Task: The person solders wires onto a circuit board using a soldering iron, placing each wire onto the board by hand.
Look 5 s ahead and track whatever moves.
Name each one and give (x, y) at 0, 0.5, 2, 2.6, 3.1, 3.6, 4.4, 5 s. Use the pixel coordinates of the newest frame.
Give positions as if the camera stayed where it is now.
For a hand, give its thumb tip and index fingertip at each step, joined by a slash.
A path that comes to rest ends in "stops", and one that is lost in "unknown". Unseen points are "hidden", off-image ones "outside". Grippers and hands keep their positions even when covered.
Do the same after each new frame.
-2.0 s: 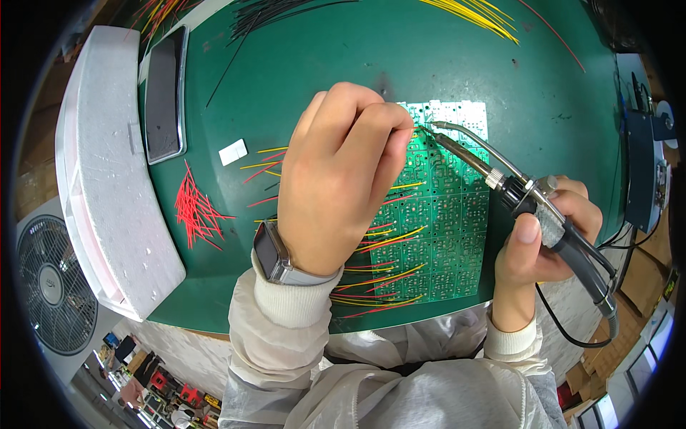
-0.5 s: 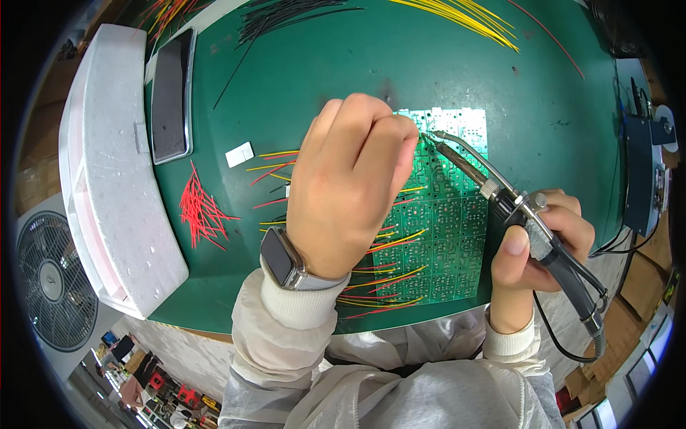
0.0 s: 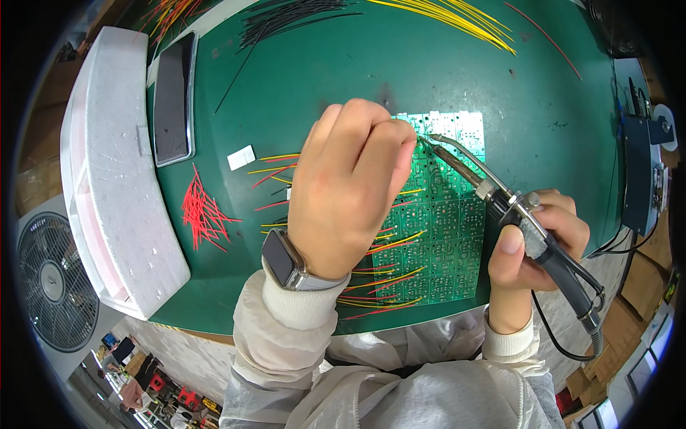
soldering iron with solder feed tube: (527, 228) (527, 228) (592, 229) (590, 221) (587, 216) (567, 242) (532, 257) (526, 258)
single long red wire: hidden (289, 167) hidden (340, 148) stops
single long red wire: (548, 36) (548, 36) (583, 41) (267, 138) (257, 184) (370, 185) (407, 183) (411, 183)
right hand: (494, 226)/(544, 208) (494, 226)/(542, 210) (580, 212)/(598, 212) (586, 218)/(599, 213) (580, 216)/(595, 211) (561, 262)/(589, 241) (507, 267)/(552, 243) (498, 264)/(545, 244)

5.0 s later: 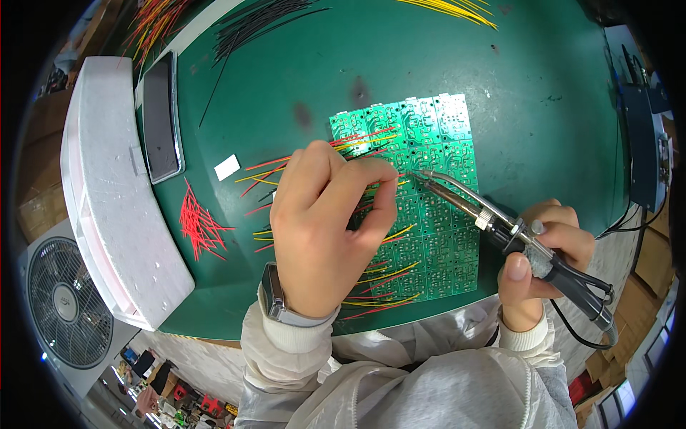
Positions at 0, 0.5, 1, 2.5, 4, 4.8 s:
soldering iron with solder feed tube: (527, 248) (523, 247) hidden (516, 258) (562, 215) (541, 206)
single long red wire: (394, 177) (395, 176) (400, 174) hidden (313, 134) (313, 134)

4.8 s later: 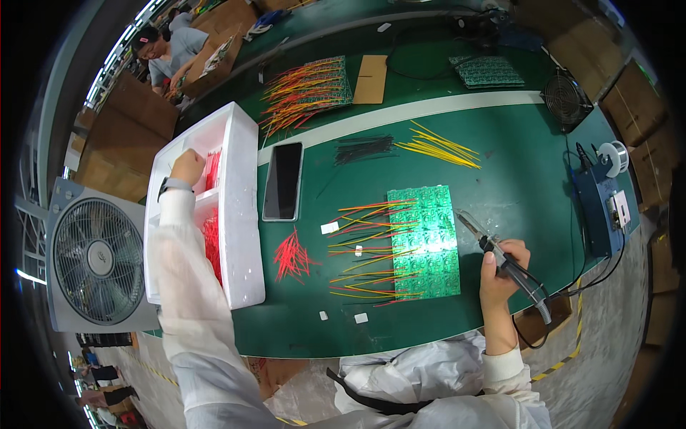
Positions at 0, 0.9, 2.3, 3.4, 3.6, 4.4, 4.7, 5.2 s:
soldering iron with solder feed tube: (504, 263) (500, 264) (502, 261) (501, 261) (502, 261) (499, 271) (501, 278) (500, 280)
bundle of long red wires: (213, 169) (214, 163) (218, 163) (198, 153) (193, 147) (492, 143) (506, 156) (514, 165)
left hand: (202, 158)/(197, 158) (224, 171)/(212, 169) (220, 176)/(222, 174) (196, 143)/(205, 147) (187, 139)/(196, 142) (490, 146)/(495, 143) (510, 154)/(517, 148) (519, 160)/(521, 156)

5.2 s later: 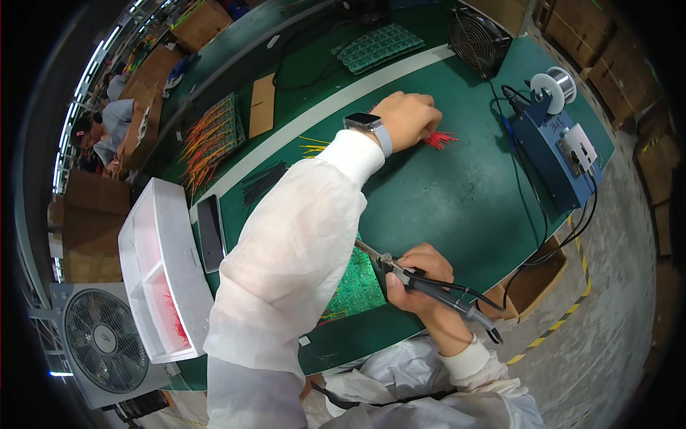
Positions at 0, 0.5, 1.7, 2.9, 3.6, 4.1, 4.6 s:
soldering iron with solder feed tube: (418, 283) (431, 271) (397, 268) stops
bundle of long red wires: (427, 136) (413, 125) stops
single long red wire: hidden (311, 213) (327, 249) stops
left hand: (428, 130)/(429, 125) (318, 227)/(314, 225) (323, 257)/(319, 253) stops
right hand: (390, 270)/(406, 258) (402, 265)/(422, 253) (379, 271)/(407, 251) (373, 275)/(404, 254) stops

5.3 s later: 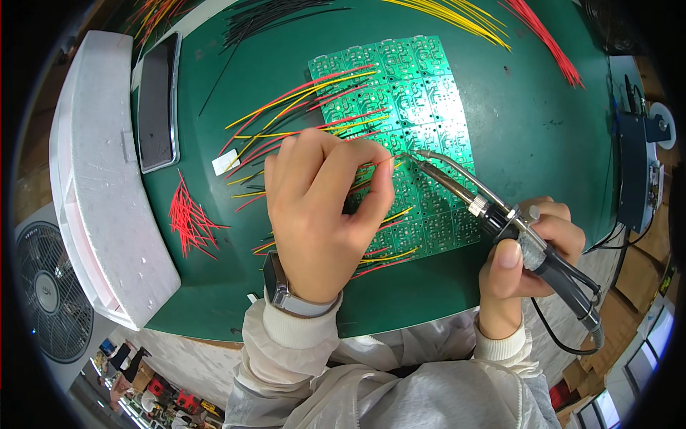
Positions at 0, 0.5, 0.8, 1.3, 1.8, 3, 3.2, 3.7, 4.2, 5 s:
soldering iron with solder feed tube: (523, 238) (524, 239) (522, 237) (521, 238) (517, 244) (517, 244) (525, 247) (592, 224) (576, 235) (579, 246)
left hand: (370, 167)/(370, 162) (376, 172)/(376, 165) (375, 170)/(375, 163) (376, 170)/(375, 164) (373, 167)/(375, 165) (373, 166)/(377, 162) (372, 167)/(377, 163) (375, 169)/(379, 160) (489, 71)/(502, 62) (585, 47)/(581, 43)
right hand: (491, 244)/(538, 223) (494, 247)/(540, 224) (490, 245)/(539, 222) (489, 245)/(538, 223) (493, 255)/(532, 231) (494, 258)/(534, 231) (490, 254)/(541, 234) (589, 224)/(599, 215) (566, 230)/(590, 233) (562, 236)/(586, 233)

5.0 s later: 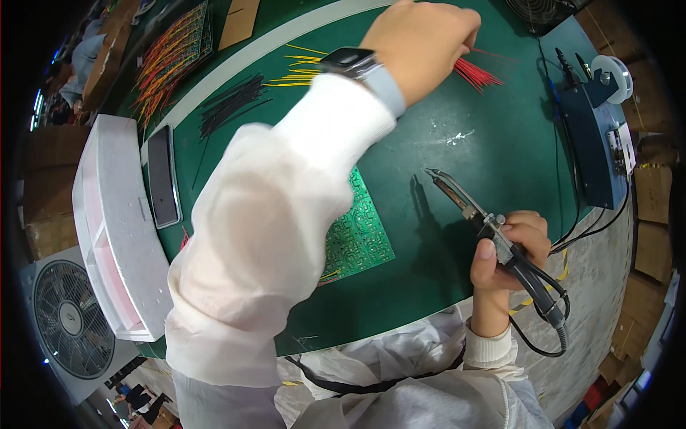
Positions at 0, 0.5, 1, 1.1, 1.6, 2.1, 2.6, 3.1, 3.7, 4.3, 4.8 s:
soldering iron with solder feed tube: (502, 245) (501, 238) (452, 259) (450, 258) (451, 254) (448, 254) (425, 261) (417, 258) (410, 254) (403, 244) (406, 245)
green circuit board panel: (350, 225) (350, 225) (350, 225) (332, 194) (323, 167) stops
single long red wire: (474, 49) (228, 187) (360, 279) (382, 293) (323, 247) (319, 216) (322, 216) (322, 211) (319, 207) (315, 198) hidden
left hand: (469, 50)/(462, 48) (227, 184)/(233, 147) (347, 287)/(344, 278) (375, 297)/(369, 289) (311, 253)/(313, 245) (306, 221)/(304, 214) (307, 220)/(304, 215) (307, 218)/(304, 211) (303, 214)/(300, 206) (300, 206)/(296, 199) unknown
right hand: (478, 239)/(509, 230) (481, 238)/(514, 228) (429, 270)/(467, 246) (431, 269)/(466, 247) (433, 262)/(470, 244) (427, 264)/(468, 242) (398, 275)/(446, 250) (392, 269)/(433, 245) (388, 264)/(423, 238) (382, 259)/(412, 230) (383, 260)/(417, 233)

